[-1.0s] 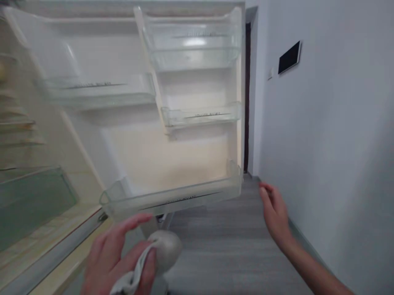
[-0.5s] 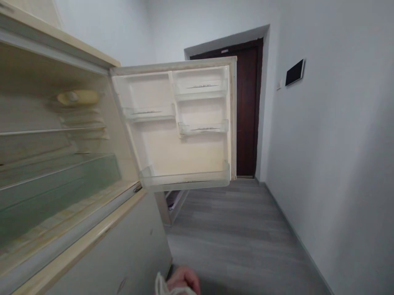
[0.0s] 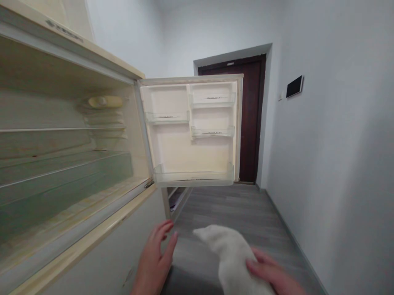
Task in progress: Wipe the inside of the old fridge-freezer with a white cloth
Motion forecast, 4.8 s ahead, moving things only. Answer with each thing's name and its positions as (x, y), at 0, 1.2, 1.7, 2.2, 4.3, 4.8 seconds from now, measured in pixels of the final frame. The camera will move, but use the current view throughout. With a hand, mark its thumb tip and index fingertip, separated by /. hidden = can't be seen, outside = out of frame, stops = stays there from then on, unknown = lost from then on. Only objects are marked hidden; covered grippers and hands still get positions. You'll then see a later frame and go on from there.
white cloth: (234, 259) (222, 172) (218, 171) (201, 163) hidden (221, 181)
left hand: (175, 230)/(175, 224) (199, 181)/(197, 173) (199, 182)/(196, 173) (199, 182)/(196, 173) (197, 186)/(192, 174) (197, 185)/(192, 175)
right hand: (247, 246)/(232, 240) (217, 162)/(214, 162) (213, 163)/(211, 165) (198, 156)/(192, 154) unknown

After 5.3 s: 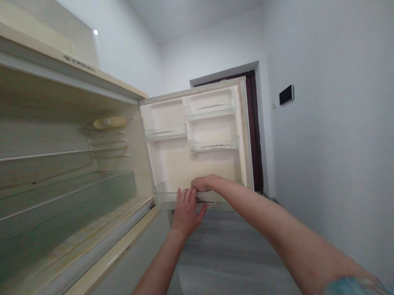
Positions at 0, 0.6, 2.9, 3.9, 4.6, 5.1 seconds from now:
white cloth: (202, 196) (186, 188) hidden outside outside hidden
large white fridge door with clear shelves: (195, 146) (199, 145) (13, 159) (48, 182) (45, 189) (45, 189)
small freezer door with ribbed cream lining: (135, 262) (135, 262) (135, 262) outside outside (185, 289)
left hand: (205, 203)/(197, 189) (207, 205)/(196, 192) outside outside outside outside
right hand: (198, 194)/(196, 195) (190, 187)/(188, 189) unknown

